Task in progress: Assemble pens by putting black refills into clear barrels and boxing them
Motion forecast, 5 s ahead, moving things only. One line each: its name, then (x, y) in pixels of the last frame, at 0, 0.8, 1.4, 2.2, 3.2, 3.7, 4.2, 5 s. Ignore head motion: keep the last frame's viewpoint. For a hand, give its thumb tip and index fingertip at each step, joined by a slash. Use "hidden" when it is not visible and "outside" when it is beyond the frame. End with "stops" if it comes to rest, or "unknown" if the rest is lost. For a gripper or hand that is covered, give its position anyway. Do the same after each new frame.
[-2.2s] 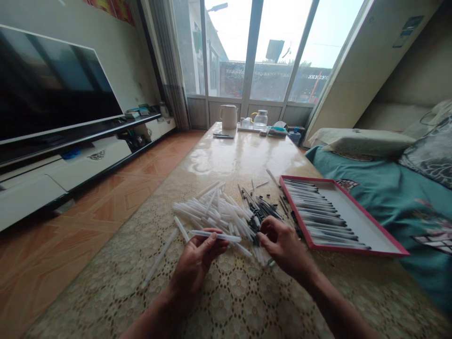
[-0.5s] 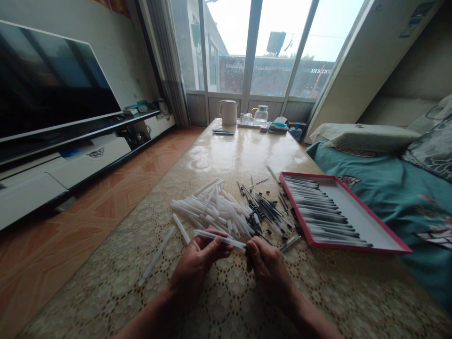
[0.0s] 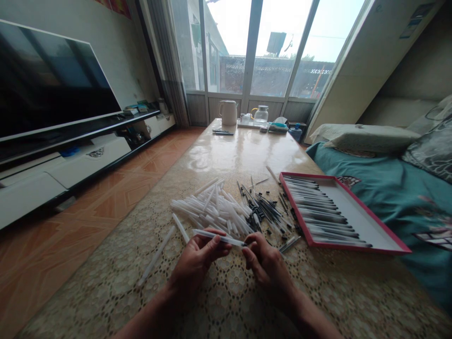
clear pen barrel: (219, 237) (219, 237) (219, 238) (249, 228) (250, 227) (246, 227) (234, 248) (226, 251)
left hand: (223, 238)/(224, 235) (223, 239)/(224, 236) (223, 239)/(224, 236) (230, 257)/(238, 246) (229, 228)/(227, 234) (220, 224)/(221, 225) (214, 238)/(213, 240) (220, 245)/(217, 249)
right hand: (246, 247)/(245, 251) (248, 246)/(245, 253) (247, 248)/(246, 258) (257, 240)/(254, 239) (259, 237)/(258, 236) (259, 243)/(255, 238) (254, 260)/(250, 260) (243, 258)/(244, 264)

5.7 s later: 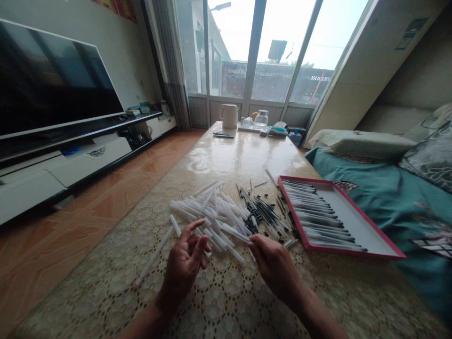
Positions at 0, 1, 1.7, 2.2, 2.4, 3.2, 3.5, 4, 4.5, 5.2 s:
clear pen barrel: (237, 234) (314, 212) hidden hidden hidden hidden hidden hidden hidden hidden
clear pen barrel: hidden hidden hidden (225, 238) (207, 241) (190, 231) (190, 231) (212, 246) (204, 236) (208, 239)
black pen refill: hidden hidden hidden hidden hidden (236, 237) (234, 239) (218, 247) hidden hidden
left hand: (207, 237)/(204, 223) (201, 237)/(197, 229) (201, 239)/(202, 230) (218, 248)/(220, 237) (214, 243)/(218, 239) (193, 231)/(193, 227) (192, 232)/(193, 229) (213, 245)/(216, 242) (204, 237)/(206, 233) (211, 239)/(213, 236)
right hand: (251, 244)/(247, 249) (325, 212)/(317, 210) (247, 237)/(248, 236) (241, 239)/(238, 243) (230, 248)/(228, 247) (245, 243)/(242, 247) (244, 247)/(240, 251) (242, 243)/(234, 239) (259, 238)/(256, 236) (234, 247)/(236, 246)

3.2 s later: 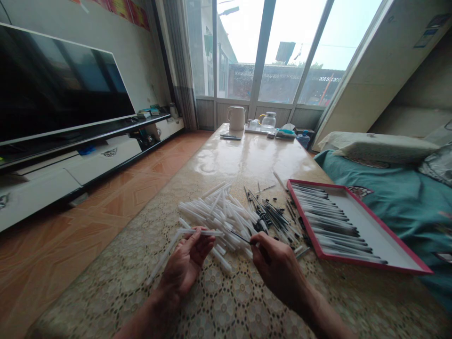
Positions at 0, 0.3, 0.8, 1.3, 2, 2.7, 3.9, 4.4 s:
clear pen barrel: (199, 233) (199, 233) (222, 249) (213, 238) (218, 241) stops
black pen refill: (246, 241) (244, 243) (228, 251) hidden hidden hidden hidden hidden
left hand: (202, 233)/(202, 229) (201, 234)/(203, 231) (223, 248)/(226, 246) (214, 239)/(216, 235) (221, 242)/(222, 239) stops
right hand: (256, 248)/(252, 252) (255, 252)/(251, 256) (253, 248)/(244, 244) (269, 243)/(266, 241) (244, 251)/(246, 251) (243, 248)/(246, 249) (248, 250)/(249, 266) (246, 252)/(245, 256)

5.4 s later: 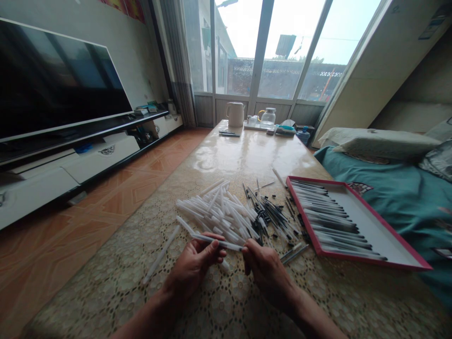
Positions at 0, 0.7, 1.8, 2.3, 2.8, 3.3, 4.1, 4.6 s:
clear pen barrel: (218, 242) (223, 241) (233, 236) (231, 241) (229, 247) (231, 241) (331, 223) hidden
left hand: (220, 243)/(222, 239) (226, 247)/(224, 238) (212, 234)/(212, 227) (216, 234)/(218, 233) (221, 241)/(220, 241) (219, 238)/(219, 225) (204, 228)/(203, 222) (204, 228)/(202, 223)
right hand: (244, 249)/(247, 266) (242, 253)/(237, 254) (254, 249)/(249, 245) (250, 251)/(245, 251) (243, 253)/(246, 264) (245, 247)/(247, 260) (350, 226)/(342, 223) (284, 235)/(281, 239)

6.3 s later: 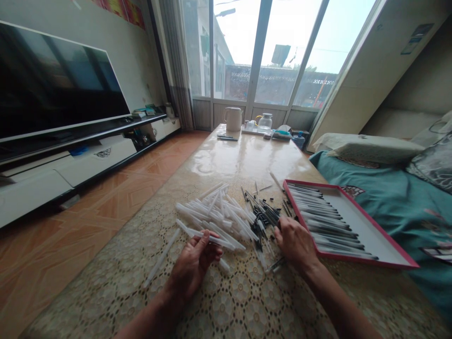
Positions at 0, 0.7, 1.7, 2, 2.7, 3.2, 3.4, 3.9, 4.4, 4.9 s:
clear pen barrel: (211, 239) (203, 234) (210, 236) (215, 240) (218, 243) (218, 242) (218, 243) stops
black pen refill: hidden (243, 243) (213, 236) hidden hidden hidden hidden hidden hidden hidden
left hand: (213, 233)/(216, 238) (208, 234)/(207, 232) (210, 237)/(211, 233) (218, 239)/(217, 237) (223, 243)/(225, 241) (224, 243)/(225, 242) stops
right hand: (279, 227)/(279, 231) (260, 249)/(255, 250) (276, 235)/(274, 233) (272, 237)/(271, 239) (244, 254)/(244, 253) (245, 253)/(244, 253) (245, 251)/(244, 252) (245, 250)/(245, 250) (246, 252)/(246, 258) (248, 252)/(247, 265)

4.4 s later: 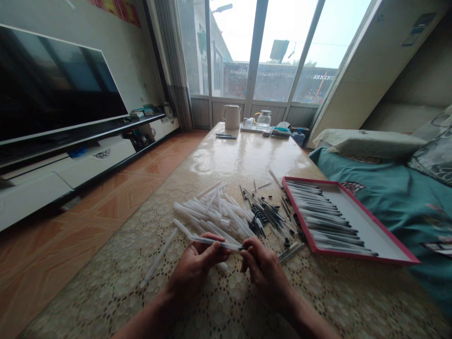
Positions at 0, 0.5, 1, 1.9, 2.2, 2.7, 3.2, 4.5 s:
clear pen barrel: (217, 243) (217, 244) (217, 243) (218, 246) (220, 247) (255, 220) (255, 219) (235, 243)
left hand: (221, 244)/(223, 241) (222, 245)/(224, 243) (221, 244)/(223, 242) (222, 246)/(225, 244) (229, 255)/(231, 240) (239, 244)/(249, 245) (241, 236)/(246, 240) (221, 234)/(222, 234)
right hand: (242, 251)/(243, 257) (245, 251)/(244, 264) (243, 251)/(241, 251) (245, 252)/(244, 265) (240, 258)/(234, 255) (262, 236)/(259, 236) (264, 236)/(261, 230) (250, 254)/(248, 256)

